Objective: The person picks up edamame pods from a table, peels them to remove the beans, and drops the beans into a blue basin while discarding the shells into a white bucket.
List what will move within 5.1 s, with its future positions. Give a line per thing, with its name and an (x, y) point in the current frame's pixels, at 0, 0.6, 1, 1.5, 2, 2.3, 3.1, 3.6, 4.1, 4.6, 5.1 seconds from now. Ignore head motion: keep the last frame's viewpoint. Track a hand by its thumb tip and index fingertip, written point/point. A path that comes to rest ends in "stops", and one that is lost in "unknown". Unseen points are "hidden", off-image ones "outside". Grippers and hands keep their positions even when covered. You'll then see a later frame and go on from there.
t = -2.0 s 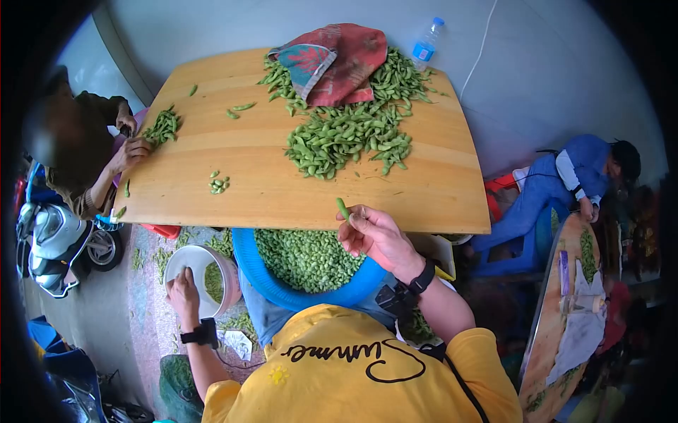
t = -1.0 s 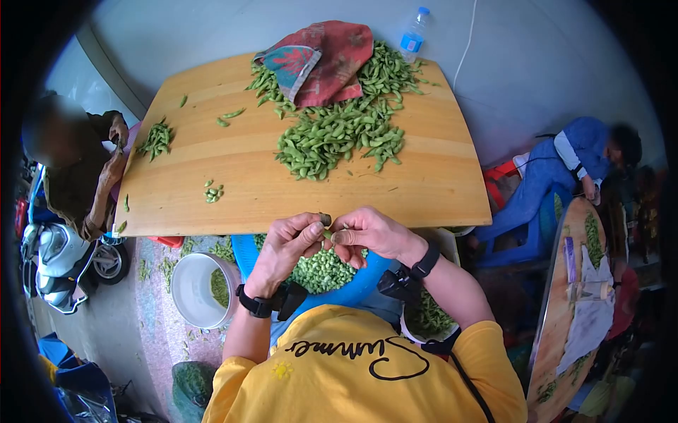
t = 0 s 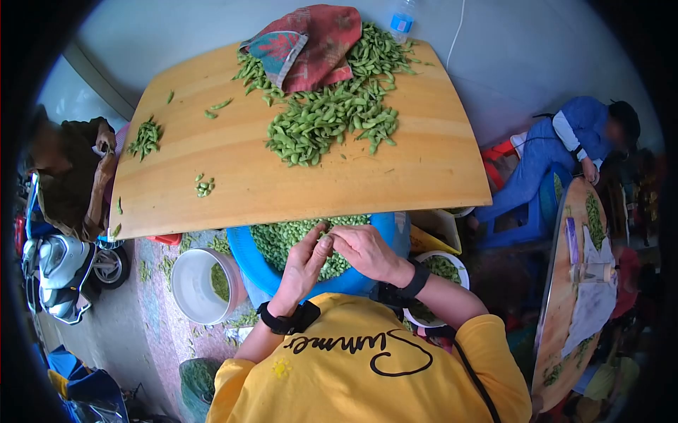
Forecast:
green edamame pod: (327, 235) (329, 247) (324, 245) (312, 252) (287, 236) (282, 239) hidden hidden hidden hidden hidden
green edamame pod: hidden hidden hidden hidden hidden (358, 115) (347, 179) (343, 270) (306, 248) (307, 222) (309, 240)
left hand: (327, 238)/(324, 225) (322, 250)/(326, 242) (321, 246)/(318, 248) (304, 245)/(310, 242) (281, 229)/(283, 219) (281, 233)/(281, 225) (304, 207)/(312, 211) (344, 284)/(323, 288) (304, 255)/(293, 270) (272, 267)/(268, 281) (187, 286)/(175, 285)
right hand: (330, 238)/(334, 241) (337, 253)/(342, 252) (328, 246)/(339, 241) (319, 257)/(323, 249) (318, 131)/(321, 116) (351, 122)/(351, 118) (348, 180)/(350, 173) (348, 270)/(345, 270) (321, 255)/(322, 250) (307, 235)/(300, 231) (313, 252)/(309, 251)

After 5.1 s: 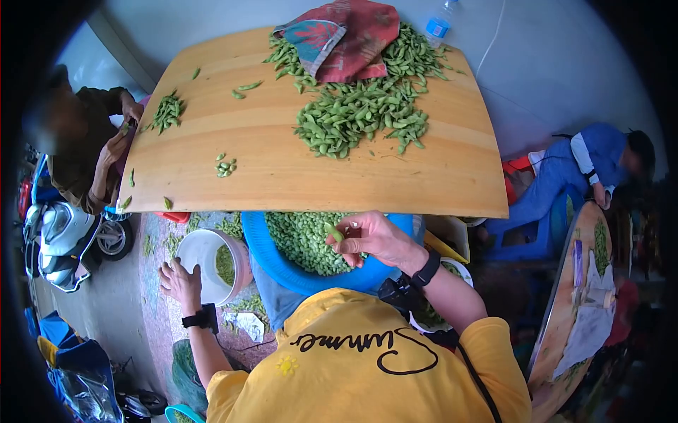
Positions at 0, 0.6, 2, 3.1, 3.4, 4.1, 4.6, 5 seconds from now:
green edamame pod: (335, 233) (334, 248) (338, 231) (329, 232) (330, 228) (318, 227) hidden hidden
left hand: (195, 266)/(182, 264) (328, 248)/(334, 237) (332, 234)/(338, 224) (317, 217)/(327, 213) (324, 222)/(335, 220) (311, 220)/(313, 215) (333, 223)/(335, 222) (321, 224)/(324, 222)
right hand: (339, 246)/(333, 244) (337, 259)/(341, 260) (349, 238)/(349, 239) (335, 237)/(345, 245) (333, 230)/(335, 240) (376, 135)/(376, 126) (385, 132)/(380, 125) (376, 174)/(378, 174)

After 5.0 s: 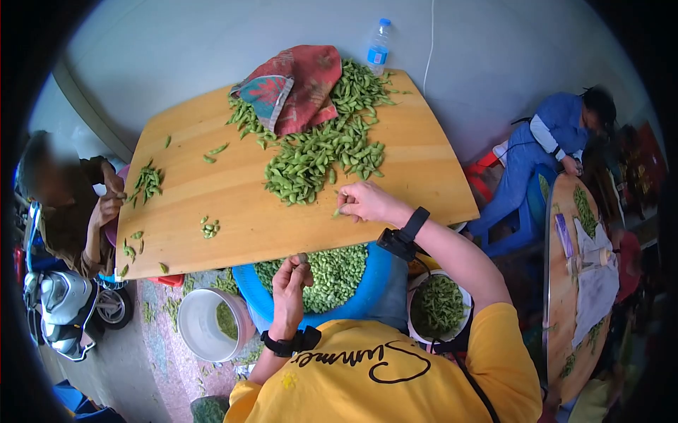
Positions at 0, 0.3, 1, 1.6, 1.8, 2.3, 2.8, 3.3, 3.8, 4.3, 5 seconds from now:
green edamame pod: (338, 210) (341, 237) (350, 308) (333, 270) (324, 279) (325, 276) (326, 272) (319, 265) (303, 274) hidden hidden
green edamame pod: (332, 176) (332, 176) (332, 176) (332, 176) (332, 176) (332, 176) (332, 176) (332, 176) (334, 182) (337, 190) (335, 297)
left hand: (303, 265)/(305, 263) (312, 261)/(315, 261) (350, 320)/(340, 323) (205, 316)/(196, 308) (208, 304)/(201, 307) (323, 276)/(330, 278) (321, 276)/(322, 261) (312, 268)/(316, 265) (295, 267)/(299, 263) (308, 246)/(313, 251) (337, 310)/(329, 317)
right hand: (342, 211)/(345, 211) (338, 226)/(334, 222) (358, 311)/(360, 305) (337, 270)/(331, 273) (331, 279)/(327, 281) (326, 285)/(333, 280) (332, 274)/(334, 273) (330, 281)/(326, 269) (333, 176)/(338, 170) (342, 190)/(342, 187) (346, 304)/(351, 299)

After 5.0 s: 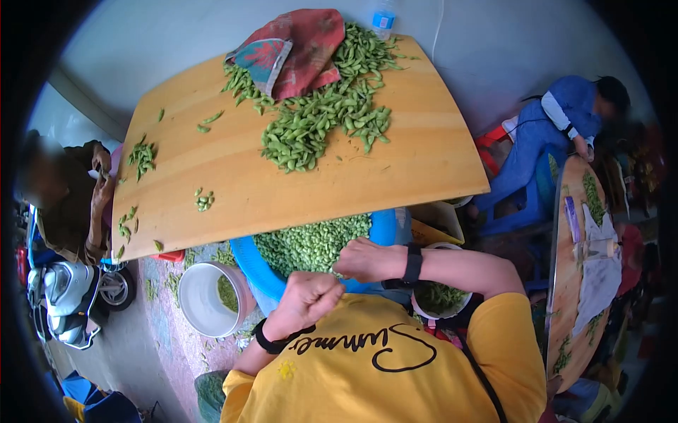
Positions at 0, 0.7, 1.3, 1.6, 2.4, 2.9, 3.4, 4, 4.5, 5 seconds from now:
green edamame pod: (336, 271) (323, 260) (329, 255) (328, 246) (328, 245) (328, 247) (329, 248) (321, 239) (309, 245) (314, 245)
left hand: (338, 288)/(329, 295) (277, 261)/(274, 249) (323, 260)/(329, 253) (325, 254)/(329, 239) (319, 243)/(327, 237) (318, 245)/(326, 238) (327, 244)/(331, 252) (317, 235)/(328, 241) (305, 233)/(307, 231) (313, 234)/(314, 228)
right hand: (348, 278)/(354, 273) (332, 264)/(330, 258) (334, 258)/(338, 261) (338, 246)/(338, 253) (336, 238)/(339, 246) (332, 249)/(343, 252) (334, 258)/(341, 247) (328, 248)/(327, 234) (319, 147)/(319, 142) (351, 164)/(348, 155)

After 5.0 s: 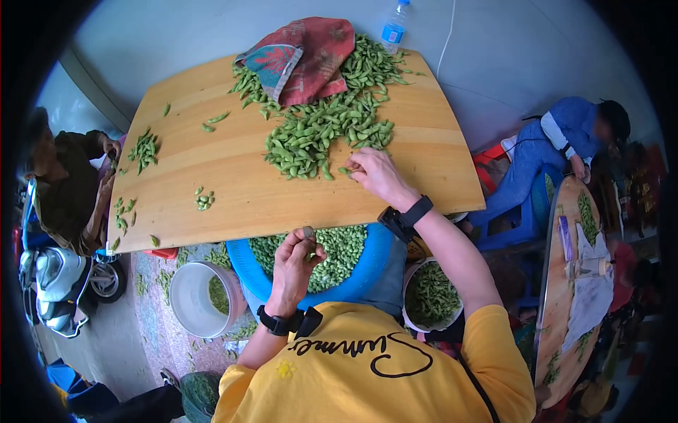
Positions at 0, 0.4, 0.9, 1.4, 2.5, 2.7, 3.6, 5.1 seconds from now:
green edamame pod: (345, 170) (346, 168) (342, 181) (330, 228) (328, 234) (327, 246) (306, 232) hidden
green edamame pod: (326, 172) (326, 172) (326, 172) (326, 172) (326, 172) (326, 172) (337, 179) (325, 231)
left hand: (311, 242)/(313, 235) (311, 242)/(314, 237) (327, 232)/(332, 236) (325, 232)/(330, 238) (330, 240)/(340, 250) (329, 250)/(332, 259) (303, 233)/(314, 236) (320, 236)/(326, 252)
right hand: (352, 174)/(350, 166) (352, 171)/(351, 165) (345, 180)/(343, 178) (337, 232)/(337, 229) (337, 235)/(331, 227) (333, 246)/(328, 239) (338, 184)/(339, 179) (333, 235)/(334, 229)

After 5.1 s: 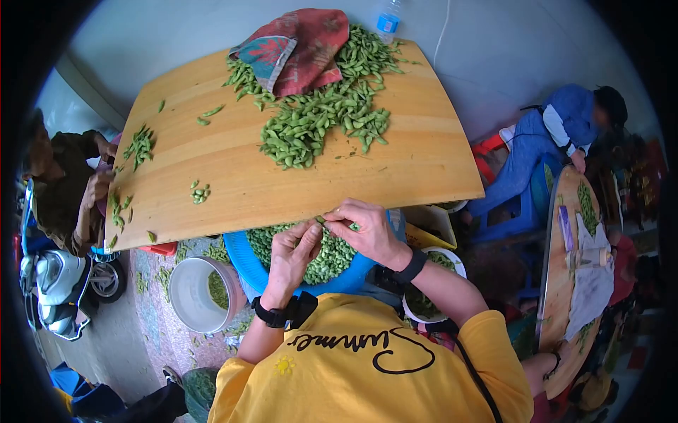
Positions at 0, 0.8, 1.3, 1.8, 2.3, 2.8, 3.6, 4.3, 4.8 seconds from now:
green edamame pod: (321, 220) (331, 213) (350, 200) (327, 231) (325, 224) (323, 242) (321, 238) (314, 230) (309, 234)
left hand: (317, 225)/(323, 241) (312, 220)/(322, 236) (319, 226)/(327, 235) (320, 228)/(321, 245) (299, 223)/(303, 241) (318, 239)/(319, 250) (314, 237)/(314, 257) (310, 236)/(318, 247) (305, 239)/(312, 249)
right hand: (329, 223)/(331, 217) (337, 210)/(335, 212) (353, 194)/(346, 198) (331, 237)/(331, 225) (341, 229)/(333, 219) (328, 244)/(331, 243) (327, 237)/(326, 241) (320, 225)/(318, 228) (312, 243)/(311, 232)

